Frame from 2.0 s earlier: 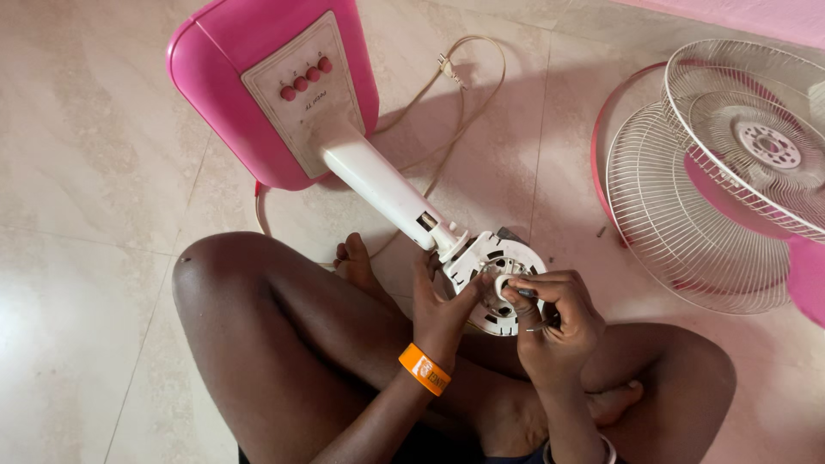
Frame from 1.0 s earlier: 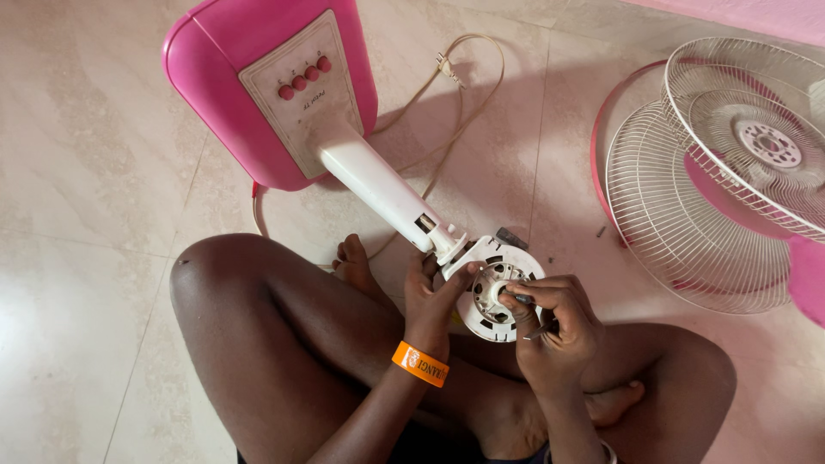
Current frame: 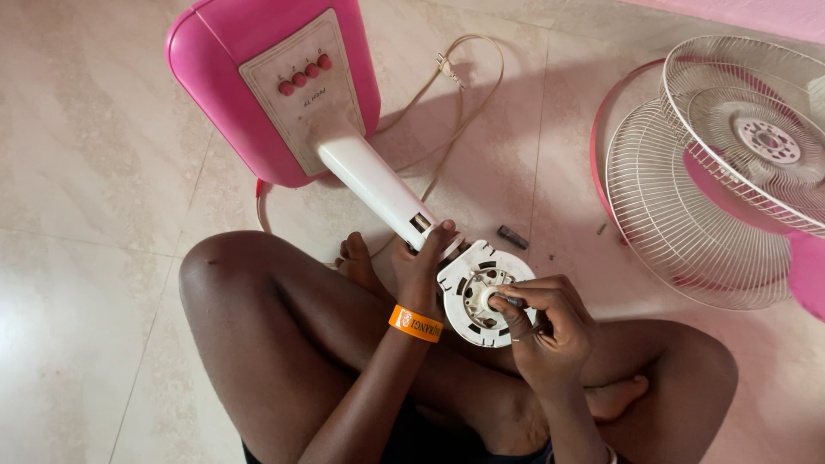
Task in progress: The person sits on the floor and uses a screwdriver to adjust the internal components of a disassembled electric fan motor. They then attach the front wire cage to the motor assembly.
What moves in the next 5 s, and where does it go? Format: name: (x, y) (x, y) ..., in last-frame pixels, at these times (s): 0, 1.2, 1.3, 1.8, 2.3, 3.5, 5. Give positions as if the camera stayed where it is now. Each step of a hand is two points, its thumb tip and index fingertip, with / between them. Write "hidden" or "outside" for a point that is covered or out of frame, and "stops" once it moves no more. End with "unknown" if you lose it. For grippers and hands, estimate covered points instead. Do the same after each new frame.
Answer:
left hand: (447, 224)/(436, 228) (439, 217)/(438, 225) (437, 207)/(413, 209) (415, 190)/(423, 204) (409, 186)/(418, 198) (406, 188)/(419, 206) (423, 194)/(419, 202)
right hand: (494, 297)/(509, 295) (494, 299)/(513, 301) (494, 299)/(513, 301) (494, 306)/(512, 298) (690, 291)/(641, 285) (491, 314)/(499, 290) (480, 340)/(485, 282)

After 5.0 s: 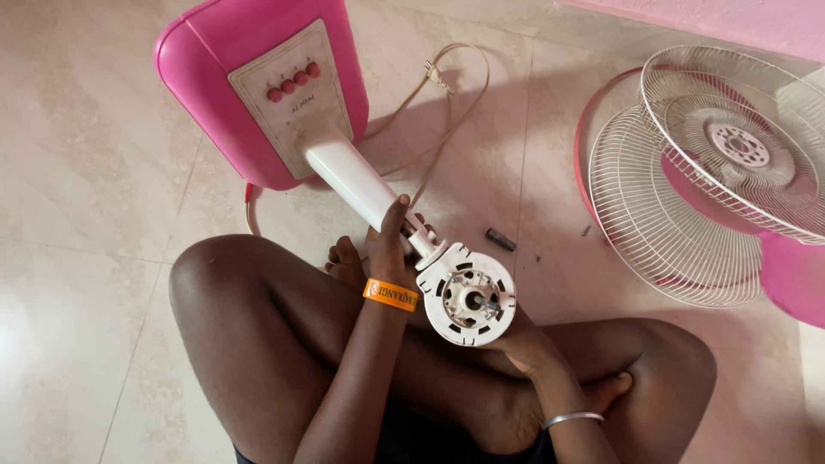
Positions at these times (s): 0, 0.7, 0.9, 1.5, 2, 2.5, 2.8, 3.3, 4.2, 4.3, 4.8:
left hand: (403, 198)/(401, 206) (424, 221)/(410, 222) (419, 221)/(408, 225) (416, 215)/(398, 216) (442, 197)/(424, 205) (444, 207)/(433, 210) (455, 216)/(469, 222) (443, 208)/(448, 213) (442, 204)/(445, 210) stops
right hand: (464, 342)/(468, 284) (438, 352)/(486, 248) (434, 344)/(474, 256) (449, 339)/(485, 244) (482, 310)/(521, 230) (476, 313)/(512, 235) (479, 312)/(514, 234) (477, 306)/(516, 231) (544, 289)/(546, 277) (527, 288)/(534, 270) (550, 283)/(555, 275)

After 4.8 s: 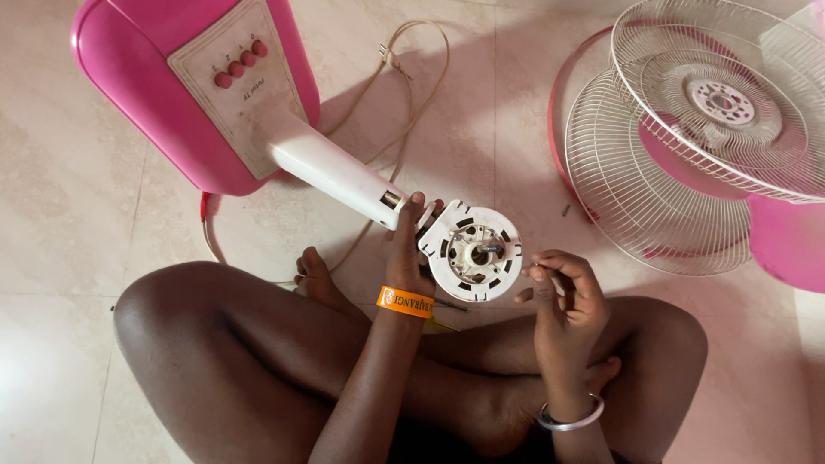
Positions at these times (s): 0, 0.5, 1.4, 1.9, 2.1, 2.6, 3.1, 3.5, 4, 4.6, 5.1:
left hand: (415, 199)/(419, 203) (416, 198)/(422, 204) (411, 199)/(424, 197) (422, 203)/(437, 208) (423, 202)/(436, 202) (419, 199)/(432, 204) (419, 199)/(436, 203) (423, 200)/(429, 201) (417, 201)/(427, 204) (420, 199)/(420, 197) (395, 185)/(392, 192)
right hand: (535, 273)/(540, 265) (520, 263)/(520, 251) (530, 256)/(534, 246) (554, 248)/(551, 240) (550, 246)/(549, 238) (540, 246)/(544, 235) (505, 273)/(514, 264) (510, 267)/(517, 251) (506, 265)/(502, 219) (510, 259)/(512, 219) (486, 280)/(486, 231)

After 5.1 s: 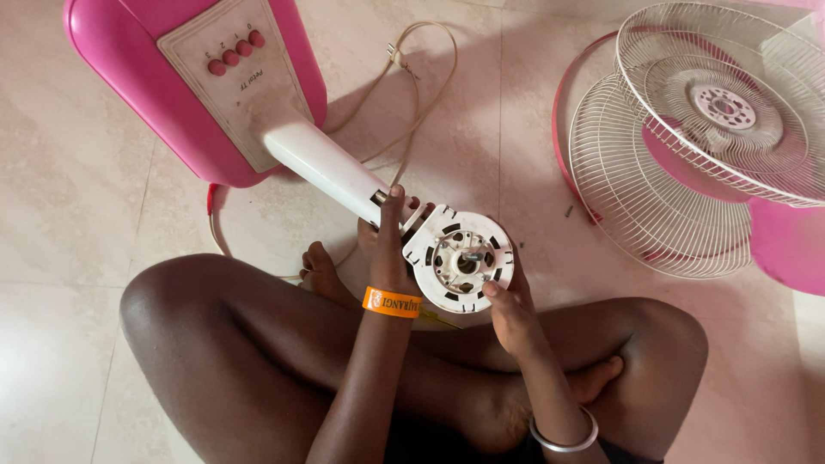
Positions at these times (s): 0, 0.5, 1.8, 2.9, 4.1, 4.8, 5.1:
left hand: (397, 189)/(394, 195) (391, 195)/(390, 202) (372, 197)/(385, 201) stops
right hand: (487, 285)/(488, 236) (481, 283)/(486, 226) (489, 283)/(490, 220) (476, 301)/(487, 230) (480, 296)/(487, 216) (475, 296)/(475, 226) (484, 268)/(463, 228)

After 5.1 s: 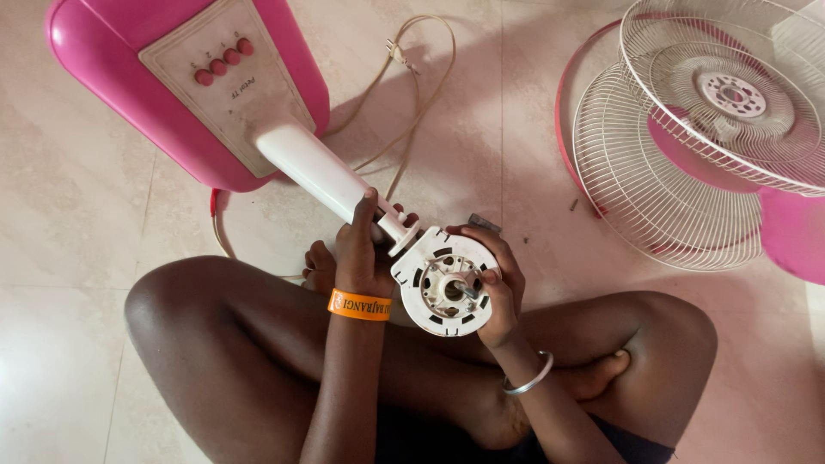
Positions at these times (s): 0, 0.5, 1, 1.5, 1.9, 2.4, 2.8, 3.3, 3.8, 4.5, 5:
right hand: (487, 269)/(466, 227) (493, 267)/(469, 229) (491, 271)/(466, 230) (489, 271)/(467, 231) (487, 269)/(466, 229) (485, 272)/(464, 230) (486, 271)/(465, 229) (481, 267)/(476, 260) (467, 289)/(474, 273) (462, 319)/(476, 307) (471, 317)/(473, 300)

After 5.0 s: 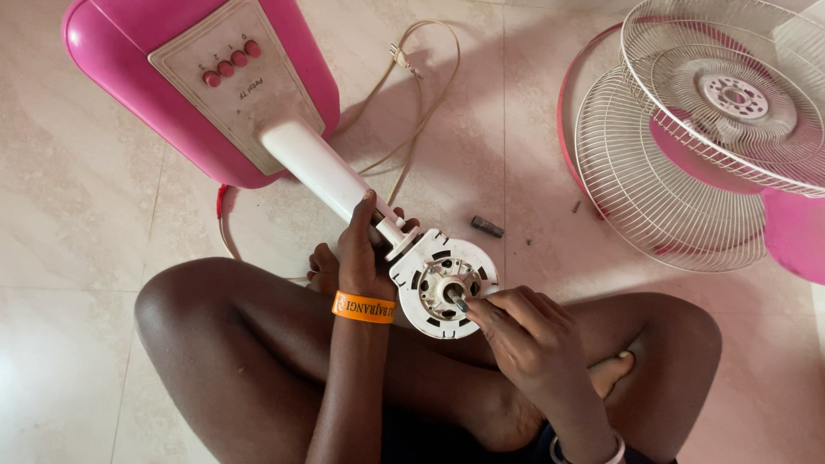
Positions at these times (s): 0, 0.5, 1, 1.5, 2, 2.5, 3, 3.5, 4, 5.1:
right hand: (472, 317)/(473, 300) (471, 318)/(474, 304) (466, 314)/(478, 288) (469, 313)/(473, 242) (470, 309)/(467, 237) (485, 307)/(474, 239) (460, 304)/(463, 295) (460, 306)/(461, 299) (491, 296)/(499, 283) (510, 326)/(520, 310)

